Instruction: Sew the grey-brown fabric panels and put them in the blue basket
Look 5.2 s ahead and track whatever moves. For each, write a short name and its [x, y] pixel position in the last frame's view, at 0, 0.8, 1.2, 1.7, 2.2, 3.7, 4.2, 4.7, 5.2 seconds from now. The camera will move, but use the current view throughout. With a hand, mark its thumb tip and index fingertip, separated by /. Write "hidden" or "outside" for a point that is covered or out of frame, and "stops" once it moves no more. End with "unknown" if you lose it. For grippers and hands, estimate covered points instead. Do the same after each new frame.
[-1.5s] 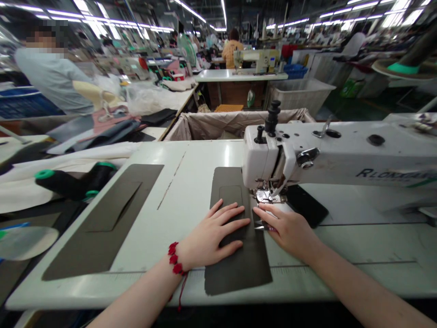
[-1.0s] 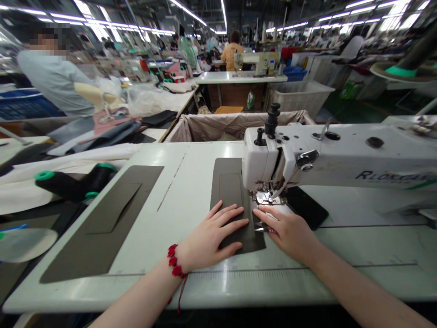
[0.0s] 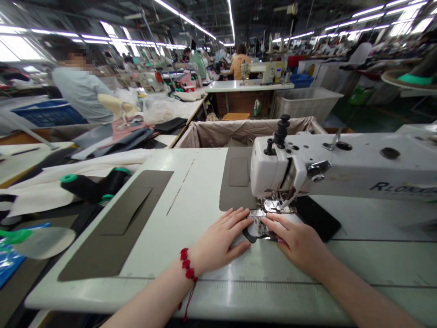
grey-brown fabric panel: [238, 176] [237, 177] [237, 177] [203, 246] [209, 293] [96, 249] [95, 237] [109, 229] [122, 222]
thread snips: [270, 237] [272, 238] [272, 236] [288, 268] outside hidden hidden hidden hidden
left hand: [249, 245]/[256, 220] [250, 243]/[253, 214] [251, 243]/[250, 210] [210, 242]/[215, 220] [211, 295]/[222, 278] [125, 213]/[132, 202] [124, 200]/[109, 202] unknown
right hand: [282, 237]/[264, 219] [280, 236]/[264, 219] [279, 237]/[263, 219] [292, 274]/[276, 255] outside unknown

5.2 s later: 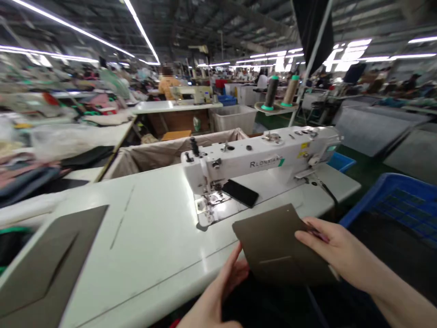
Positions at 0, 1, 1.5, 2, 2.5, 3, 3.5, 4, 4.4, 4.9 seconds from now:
grey-brown fabric panel: [283, 248] [203, 259] [201, 252] [201, 251] [199, 248] [196, 241] [194, 224] [187, 205] [183, 197] [180, 188]
thread snips: [315, 232] [217, 221] stops
left hand: [231, 321]/[229, 248] [208, 250]/[209, 221] [207, 251]/[207, 218] [206, 249]/[207, 218] [205, 249]/[210, 224] [203, 245]/[209, 223] [202, 242]/[205, 217] [201, 240]/[204, 218] [201, 236]/[203, 215] [202, 231]/[201, 211]
right hand: [302, 233]/[298, 228] [223, 219]/[210, 212] stops

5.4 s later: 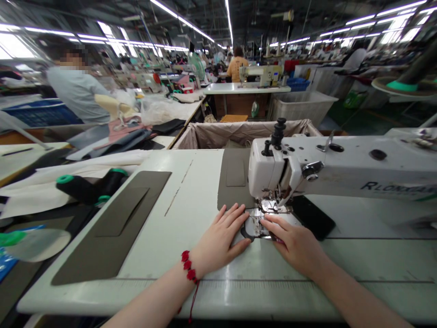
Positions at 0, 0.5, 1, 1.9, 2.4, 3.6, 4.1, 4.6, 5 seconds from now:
grey-brown fabric panel: [235, 178] [237, 178] [211, 240] [207, 262] [207, 260] hidden hidden [119, 223] [119, 223]
grey-brown fabric panel: hidden hidden hidden hidden hidden hidden outside outside [221, 275]
thread snips: [270, 237] [271, 236] [291, 262] [302, 323] [336, 325] hidden outside outside [261, 238]
left hand: [250, 241]/[253, 214] [250, 241]/[249, 210] [208, 251]/[212, 226] [224, 300]/[235, 269] [217, 290]/[226, 257] unknown
right hand: [277, 238]/[261, 221] [276, 237]/[261, 222] [299, 270]/[279, 248] outside outside unknown

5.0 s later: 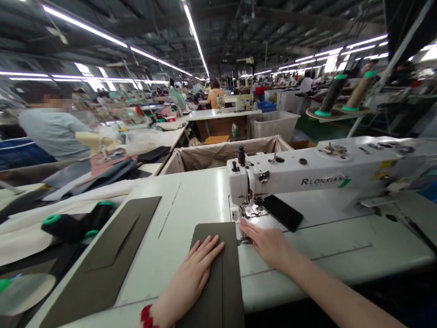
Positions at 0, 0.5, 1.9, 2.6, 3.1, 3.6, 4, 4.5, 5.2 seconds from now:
grey-brown fabric panel: [215, 278] [230, 270] [234, 269] [229, 246] [227, 224] [222, 206] [220, 195] stops
thread snips: [246, 240] [253, 240] [254, 240] stops
left hand: [210, 262]/[223, 243] [238, 259]/[241, 229] [237, 251]/[243, 232] [234, 247]/[240, 232] unknown

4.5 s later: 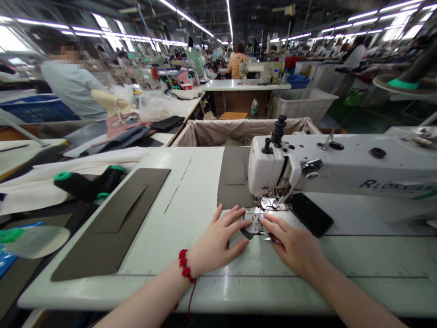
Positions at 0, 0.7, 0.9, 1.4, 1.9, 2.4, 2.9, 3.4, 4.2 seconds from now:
grey-brown fabric panel: [235, 176] [234, 175] [234, 175] [234, 176] [205, 245] [217, 271] [219, 266] [221, 270] [220, 274]
thread snips: [271, 238] [271, 237] [271, 237] [271, 236] [274, 236] [341, 320] [310, 318] [306, 322] [292, 320]
left hand: [246, 241]/[254, 223] [247, 242]/[253, 216] [246, 240]/[251, 215] [247, 237]/[246, 208] [210, 228]/[211, 209] [229, 283]/[238, 252] [288, 313]/[288, 316] [288, 311]/[293, 318] [281, 312]/[282, 317]
right hand: [276, 238]/[261, 219] [276, 238]/[261, 219] [275, 238]/[261, 219] [276, 237]/[262, 220] [275, 237]/[262, 220] [323, 309]/[318, 308] outside outside [279, 320]/[276, 319]

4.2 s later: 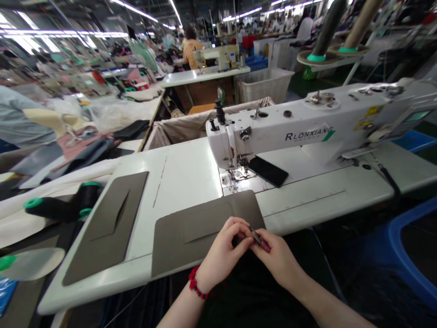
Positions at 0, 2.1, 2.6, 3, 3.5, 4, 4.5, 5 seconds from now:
grey-brown fabric panel: [205, 230] hidden [107, 222] stops
grey-brown fabric panel: hidden outside outside [361, 266] [225, 242] [212, 233] [222, 222] [224, 223]
thread snips: [260, 241] outside outside [396, 257] [261, 242] [249, 215] [240, 196] [240, 196]
right hand: [251, 243]/[251, 245] outside outside unknown

